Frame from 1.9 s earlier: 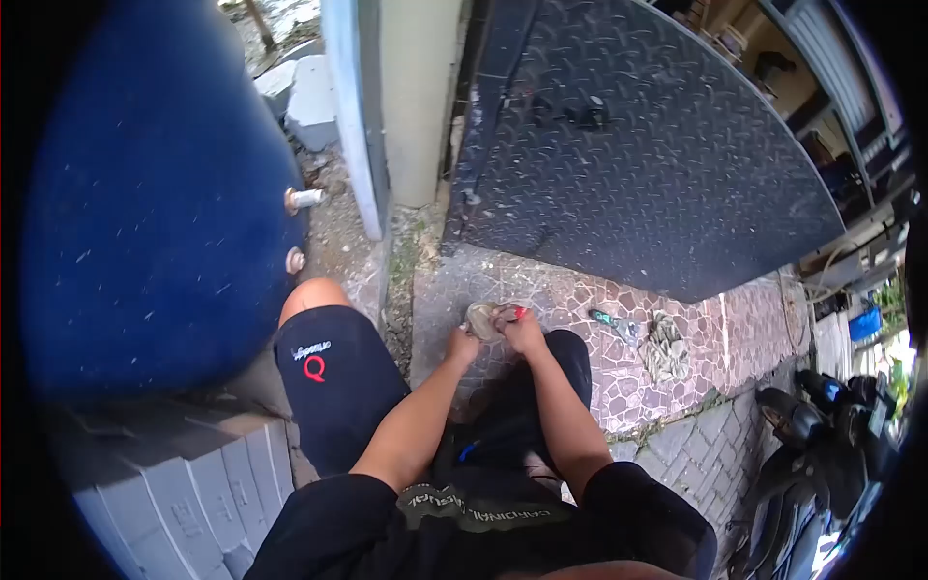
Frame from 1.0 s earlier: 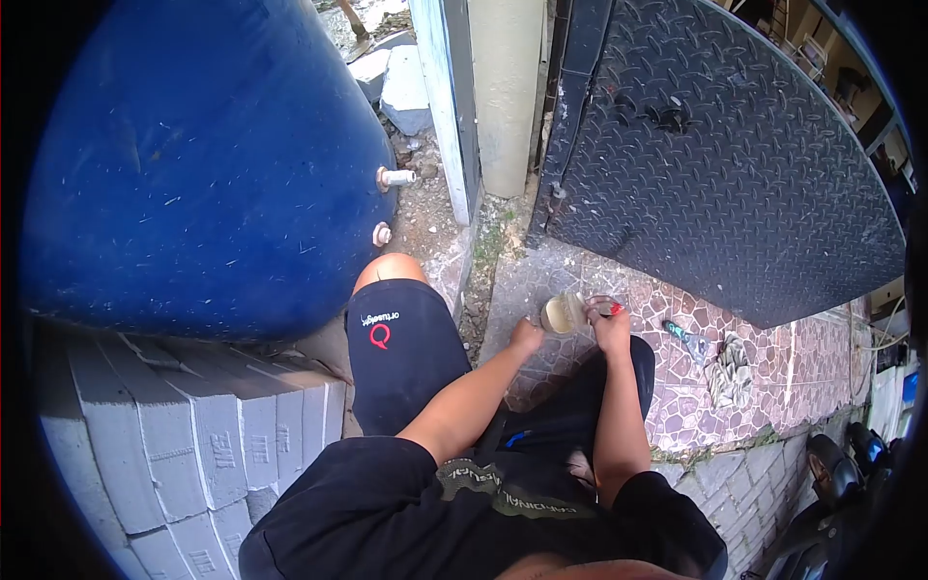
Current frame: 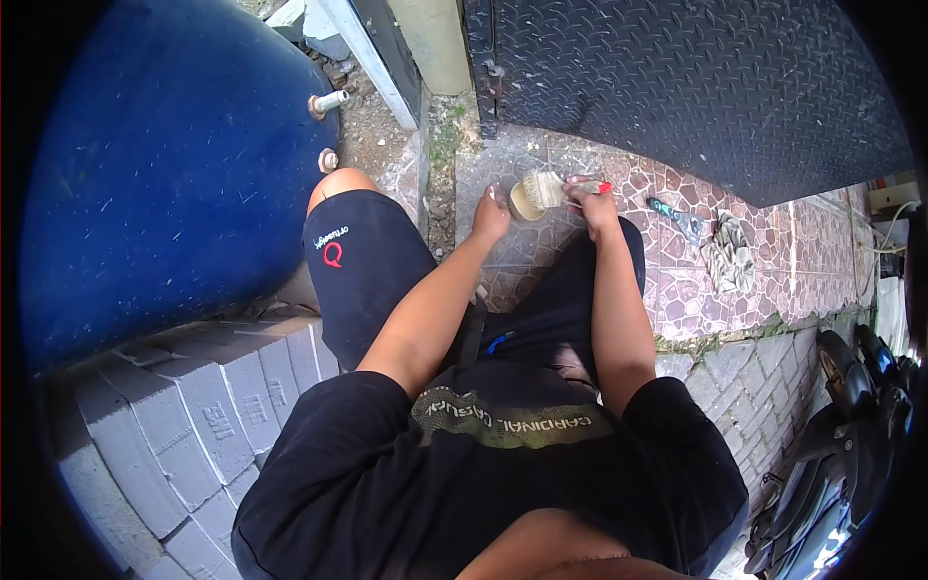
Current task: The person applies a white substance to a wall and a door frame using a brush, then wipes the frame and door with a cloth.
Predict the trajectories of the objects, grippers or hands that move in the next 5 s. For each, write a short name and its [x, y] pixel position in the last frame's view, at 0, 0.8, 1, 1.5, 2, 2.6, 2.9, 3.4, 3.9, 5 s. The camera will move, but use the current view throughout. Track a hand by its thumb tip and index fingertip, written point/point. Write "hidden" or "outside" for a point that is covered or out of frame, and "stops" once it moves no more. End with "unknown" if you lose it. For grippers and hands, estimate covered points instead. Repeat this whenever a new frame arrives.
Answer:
paintbrush with red-tipped handle: [563, 190] [539, 168] [538, 165] [465, 136] [442, 65] [419, 30] [424, 46] [416, 22] [426, 80] [407, 29]
left hand: [500, 205]/[496, 186] [368, 77]/[349, 63] [361, 74]/[331, 65] [374, 41]/[324, 30] outside outside/[314, 2] stops
right hand: [567, 189]/[572, 182] [563, 167]/[553, 164] [563, 170]/[554, 164] [487, 137]/[485, 136] [440, 88]/[445, 75] [411, 61]/[417, 41] [417, 75]/[422, 57] [411, 52]/[414, 34] [421, 98]/[429, 89] [402, 48]/[409, 35]

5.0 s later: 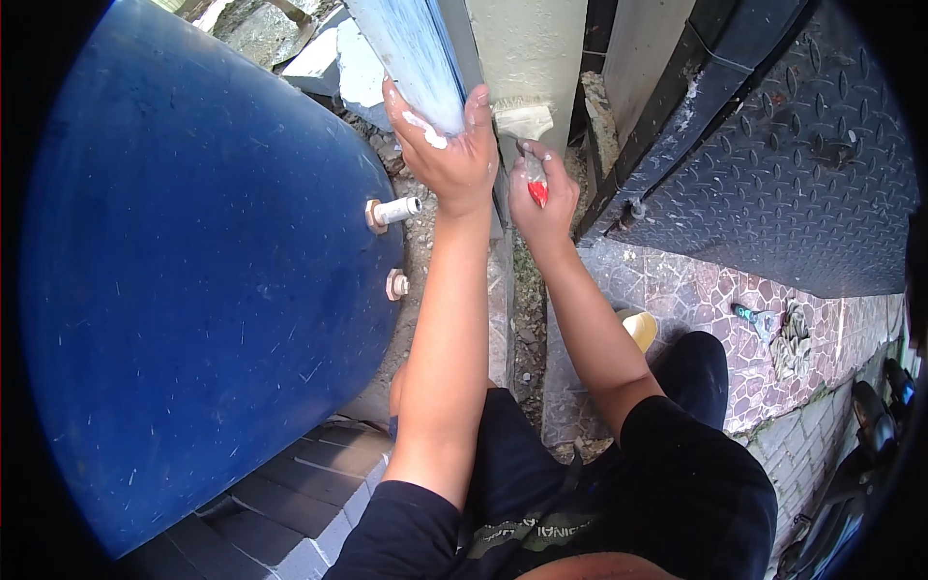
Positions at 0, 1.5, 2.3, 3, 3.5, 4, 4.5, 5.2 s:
paintbrush with red-tipped handle: [525, 135] [531, 124] [535, 60] [557, 111] [546, 181] [560, 132] [555, 118] [545, 198]
right hand: [518, 165]/[528, 145] [528, 178]/[529, 151] [529, 112]/[540, 94] [557, 132]/[558, 125] [542, 194]/[547, 187] [551, 167]/[555, 159] [559, 130]/[559, 129] [538, 208]/[544, 204]

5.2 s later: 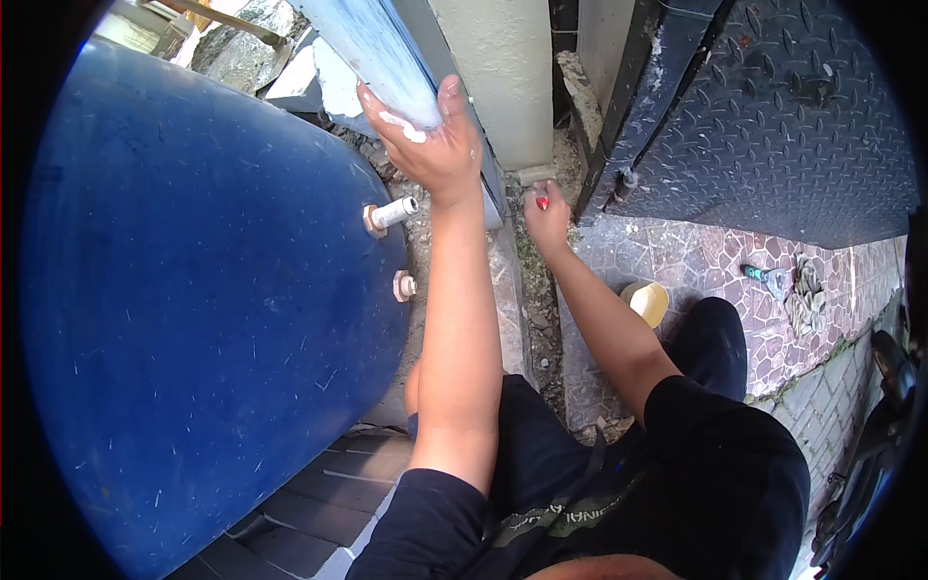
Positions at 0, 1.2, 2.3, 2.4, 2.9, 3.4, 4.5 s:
paintbrush with red-tipped handle: [538, 181] [522, 163] [512, 142] [520, 153] [538, 176] [528, 189] [508, 111]
right hand: [533, 192]/[538, 187] [520, 194]/[519, 187] [514, 176]/[515, 161] [520, 184]/[522, 170] [530, 214]/[530, 196] [523, 202]/[539, 193] [506, 160]/[526, 131]

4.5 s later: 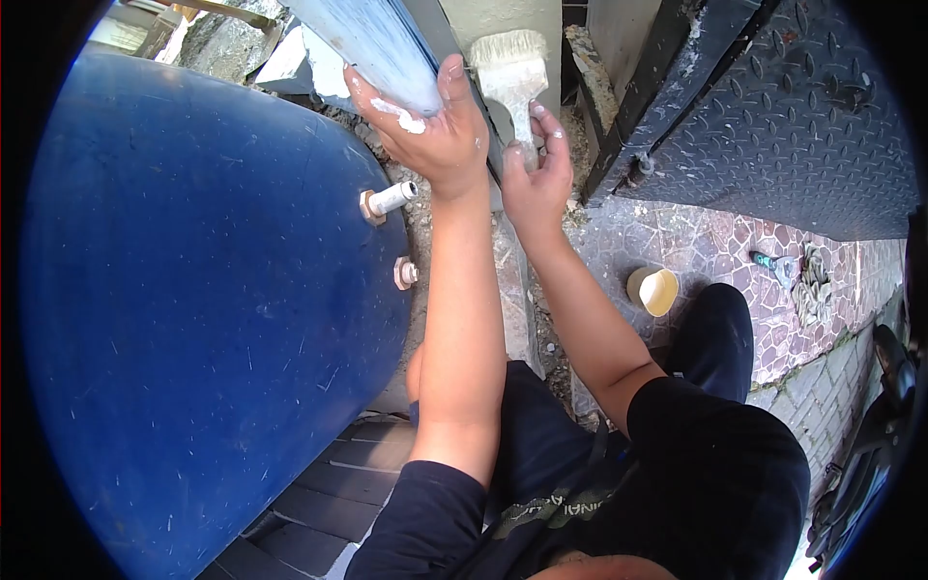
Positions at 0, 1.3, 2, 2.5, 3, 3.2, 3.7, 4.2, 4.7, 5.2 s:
paintbrush with red-tipped handle: [515, 90] [519, 105] outside [521, 52] [526, 148] [529, 159] [518, 117] [524, 154] [524, 155] [519, 94]
right hand: [514, 144]/[535, 111] [521, 154]/[537, 121] outside [528, 123]/[551, 76] [531, 184]/[541, 159] [525, 188]/[540, 168] [523, 162]/[535, 133] [519, 178]/[536, 162] [519, 173]/[537, 163] [514, 136]/[537, 113]

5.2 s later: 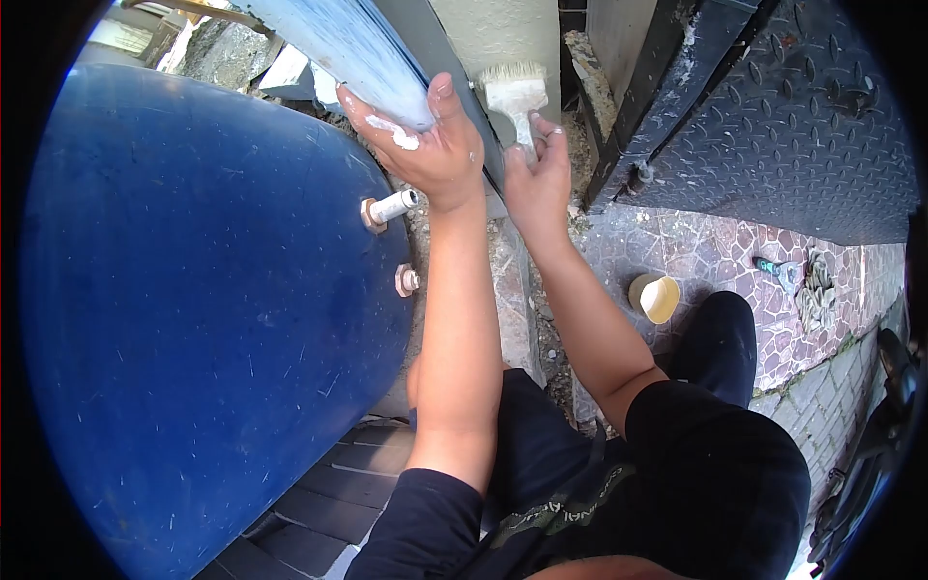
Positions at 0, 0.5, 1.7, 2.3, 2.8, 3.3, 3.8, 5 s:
paintbrush with red-tipped handle: [516, 103] [549, 173] [543, 36] [529, 143] [517, 123] [516, 138] [527, 165] [495, 68]
left hand: [452, 74]/[333, 88] [447, 76]/[336, 87] [454, 75]/[341, 81] [457, 74]/[334, 78] [459, 75]/[332, 80] [457, 72]/[334, 78] [457, 78]/[334, 83] [403, 93]/[336, 72]
right hand: [512, 145]/[534, 121] [543, 197]/[554, 178] [549, 106]/[570, 68] [525, 163]/[544, 142] [521, 170]/[531, 141] [515, 175]/[535, 152] [518, 176]/[535, 167] [496, 97]/[520, 68]

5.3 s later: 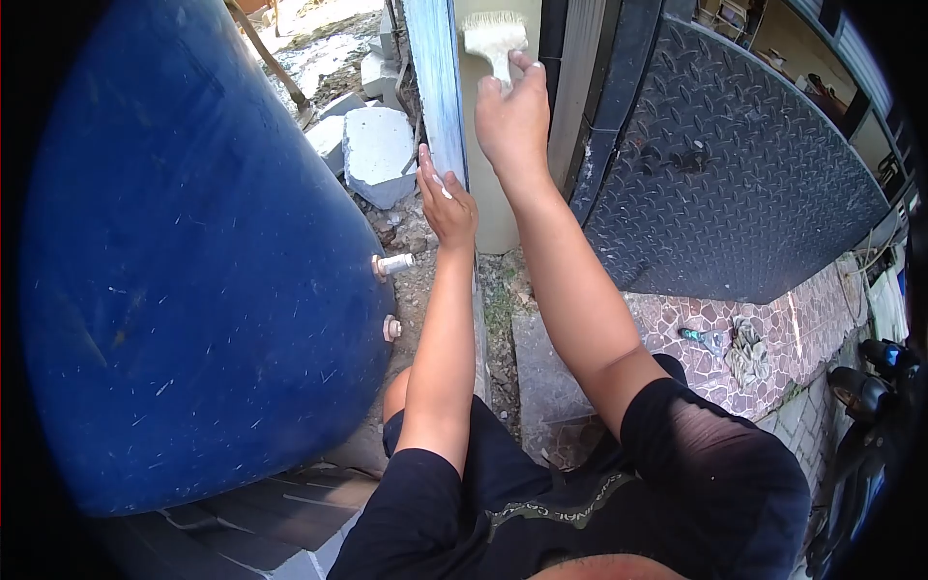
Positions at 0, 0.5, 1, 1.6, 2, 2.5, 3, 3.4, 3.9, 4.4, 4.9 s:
paintbrush with red-tipped handle: [496, 45] [502, 206] [531, 47] [514, 129] [512, 5] [528, 163] [502, 16] [479, 103] outside [514, 47] [515, 172]
right hand: [496, 81]/[519, 61] [496, 232]/[510, 213] [531, 66]/[551, 55] [517, 135]/[512, 142] [517, 29]/[537, 16] [542, 189]/[549, 172] [514, 60]/[512, 42] [505, 115]/[510, 114] outside [524, 81]/[532, 67] [522, 204]/[526, 191]

